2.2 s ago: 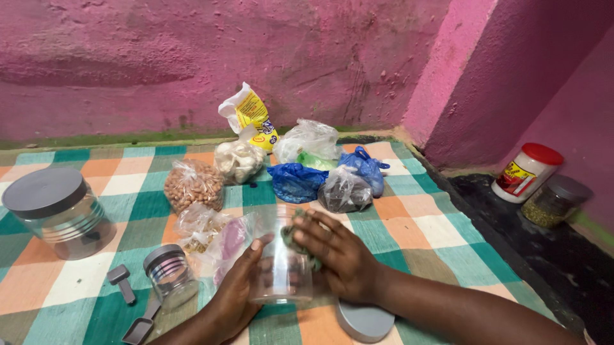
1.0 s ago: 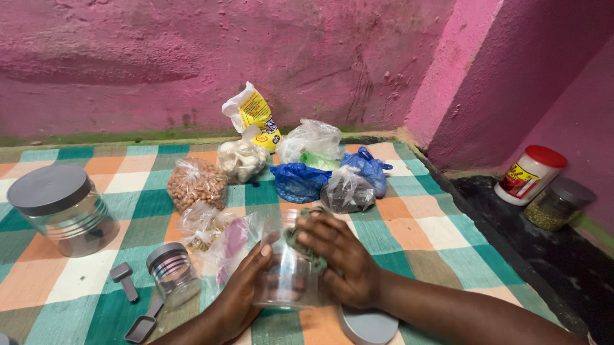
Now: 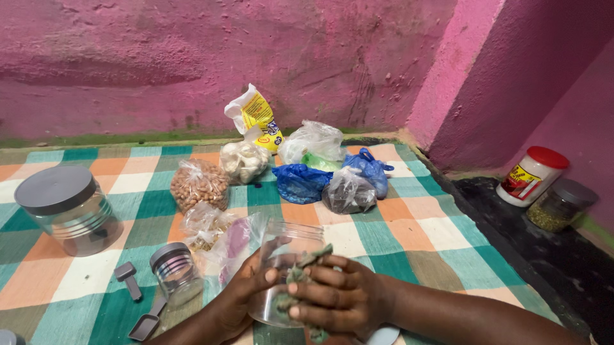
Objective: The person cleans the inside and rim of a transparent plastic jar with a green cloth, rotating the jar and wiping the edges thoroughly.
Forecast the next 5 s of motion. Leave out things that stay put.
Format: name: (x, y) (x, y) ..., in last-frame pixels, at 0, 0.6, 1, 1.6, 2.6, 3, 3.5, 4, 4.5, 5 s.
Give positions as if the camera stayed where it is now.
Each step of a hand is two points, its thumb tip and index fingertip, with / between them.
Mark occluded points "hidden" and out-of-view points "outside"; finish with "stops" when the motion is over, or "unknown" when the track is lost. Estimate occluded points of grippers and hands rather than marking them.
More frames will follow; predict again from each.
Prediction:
transparent plastic jar without lid: (286, 273) (284, 269) (283, 285) (282, 274) (283, 283) (293, 287) (295, 285) (295, 283) (302, 287) (301, 284)
green cloth: (300, 283) (325, 237) (310, 262) (325, 241) (327, 248) (331, 248) (332, 252) (326, 260) (339, 248) (339, 249)
left hand: (272, 270)/(290, 239) (257, 256)/(285, 235) (254, 254)/(289, 254) (258, 248)/(285, 240) (260, 258)/(281, 237) (278, 293)/(277, 231) (283, 293)/(275, 229) (294, 299)/(267, 233) (298, 312)/(278, 235) (290, 300)/(278, 231)
right hand: (318, 340)/(295, 307) (329, 247)/(322, 229) (312, 305)/(305, 269) (331, 252)/(321, 233) (328, 254)/(324, 237) (330, 261)/(329, 243) (332, 264)/(329, 242) (331, 288)/(323, 260) (339, 257)/(333, 241) (336, 258)/(331, 239)

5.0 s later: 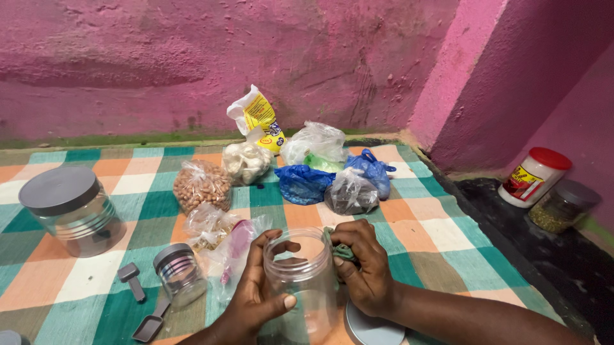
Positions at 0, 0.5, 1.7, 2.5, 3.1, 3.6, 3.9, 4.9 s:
left hand: (291, 300)/(279, 232) (290, 294)/(275, 230) (293, 295)/(279, 231) (294, 298)/(279, 233) (298, 299)/(275, 232) (292, 295)/(279, 230) (295, 317)/(280, 230) (291, 312)/(285, 231)
right hand: (337, 258)/(332, 240) (334, 266)/(331, 246) (341, 248)/(338, 242) (336, 249)/(339, 245) (335, 259)/(336, 252) (334, 258)/(334, 250) (330, 267)/(333, 261) (329, 269)/(333, 262)

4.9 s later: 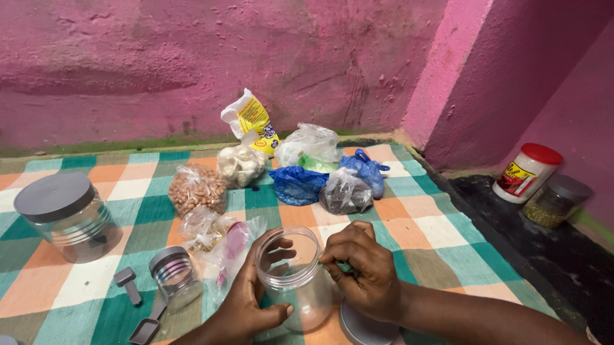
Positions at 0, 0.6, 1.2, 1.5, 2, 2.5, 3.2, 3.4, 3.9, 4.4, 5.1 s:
transparent plastic jar without lid: (296, 279) (297, 276) (296, 274) (295, 273) (293, 274) (292, 279) (291, 291) (288, 278) (294, 276) (291, 273) (286, 270)
green cloth: hidden hidden (348, 252) (339, 280) (338, 275) (335, 267) (332, 258) (337, 244) (315, 245) (303, 286) (302, 287)
left hand: (287, 310)/(280, 231) (292, 307)/(280, 231) (294, 305)/(278, 231) (295, 304)/(278, 231) (295, 302)/(277, 231) (295, 315)/(280, 233) (268, 281)/(286, 240) (258, 252)/(281, 236) (269, 254)/(287, 242) (264, 251)/(287, 239) (258, 249)/(283, 237)
right hand: (323, 266)/(326, 259) (327, 259)/(328, 250) (328, 251)/(338, 247) (321, 273)/(334, 270) (320, 269)/(332, 265) (321, 265)/(324, 257) (314, 244)/(312, 242) (336, 231)/(341, 218) (323, 259)/(309, 246) (306, 321)/(293, 301) (312, 306)/(299, 293)

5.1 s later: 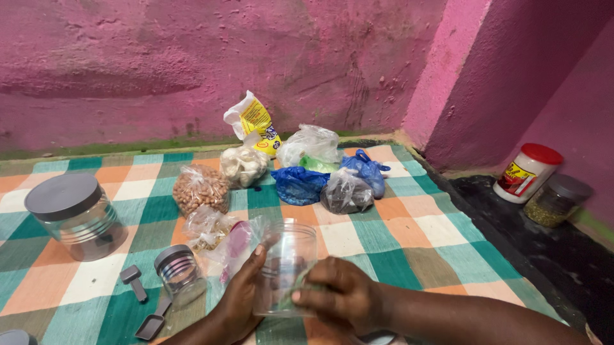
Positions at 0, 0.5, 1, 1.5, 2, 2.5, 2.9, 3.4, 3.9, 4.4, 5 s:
transparent plastic jar without lid: (286, 269) (285, 270) (289, 271) (288, 272) (283, 266) (286, 284) (286, 284) (289, 285) (283, 292) (288, 283) (291, 280)
green cloth: (302, 286) (308, 264) (328, 241) (327, 242) (292, 284) (312, 248) (299, 294) (294, 272) (297, 285) (322, 250) (322, 250)
left hand: (259, 249)/(284, 237) (257, 247)/(279, 235) (261, 250)/(281, 237) (262, 250)/(280, 237) (256, 243)/(280, 237) (263, 258)/(286, 238) (266, 256)/(286, 248) (254, 260)/(297, 255) (258, 258)/(299, 264) (263, 253)/(292, 258) (262, 250)/(277, 244)
right hand: (312, 304)/(299, 291) (314, 275)/(307, 255) (315, 257)/(316, 232) (316, 258)/(316, 230) (314, 320)/(294, 282) (320, 266)/(311, 234) (300, 326)/(288, 315) (307, 297)/(289, 276) (310, 300)/(295, 287) (321, 245)/(319, 238) (318, 239)/(313, 232)

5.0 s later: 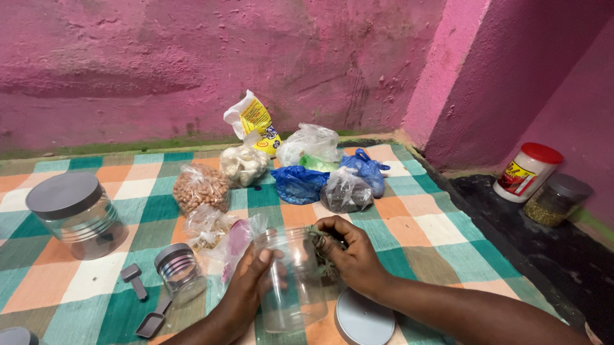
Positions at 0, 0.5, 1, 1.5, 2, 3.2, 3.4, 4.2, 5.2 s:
transparent plastic jar without lid: (292, 281) (284, 274) (290, 272) (289, 273) (283, 271) (283, 261) (286, 264) (286, 265) (293, 282)
green cloth: (322, 251) (294, 292) (308, 238) (307, 249) (298, 285) (297, 267) (301, 267) (299, 261) (324, 228)
left hand: (263, 250)/(277, 244) (254, 244)/(270, 233) (274, 255)/(272, 237) (277, 255)/(277, 234) (267, 253)/(277, 233) (252, 249)/(266, 227) (260, 249)/(275, 230) (272, 255)/(276, 230) (284, 280)/(281, 228)
right hand: (318, 240)/(314, 233) (305, 317)/(295, 311) (315, 248)/(307, 236) (312, 265)/(305, 250) (304, 310)/(295, 301) (310, 304)/(290, 285) (307, 302)/(292, 286) (318, 273)/(307, 256) (329, 226)/(326, 217)

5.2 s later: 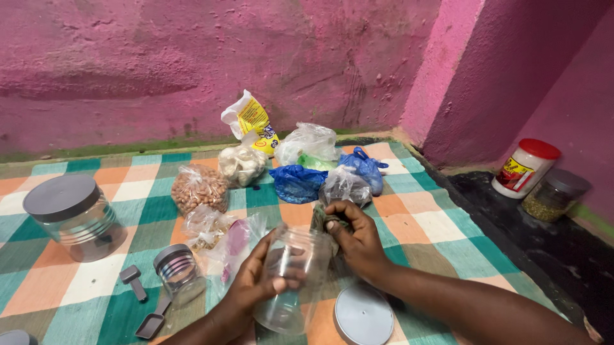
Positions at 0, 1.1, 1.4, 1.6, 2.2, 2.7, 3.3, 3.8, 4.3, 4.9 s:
transparent plastic jar without lid: (293, 280) (307, 233) (316, 266) (317, 264) (312, 261) (307, 268) (304, 275) (306, 261) (308, 270) (309, 255)
green cloth: (323, 226) (305, 242) (295, 259) (301, 273) (291, 258) (285, 270) (294, 282) (293, 265) (287, 264) (304, 256)
left hand: (283, 278)/(280, 227) (296, 287)/(265, 224) (298, 293)/(281, 234) (299, 291)/(284, 236) (294, 283)/(287, 236) (291, 283)/(284, 231) (289, 286)/(281, 227) (283, 278)/(281, 227) (290, 274)/(287, 236) (285, 264)/(284, 230)
right hand: (328, 224)/(326, 215) (330, 259)/(303, 221) (319, 329)/(283, 258) (321, 330)/(286, 250) (313, 321)/(276, 263) (318, 331)/(280, 265) (318, 326)/(285, 262) (318, 305)/(288, 253) (315, 321)/(270, 269) (338, 272)/(289, 237)

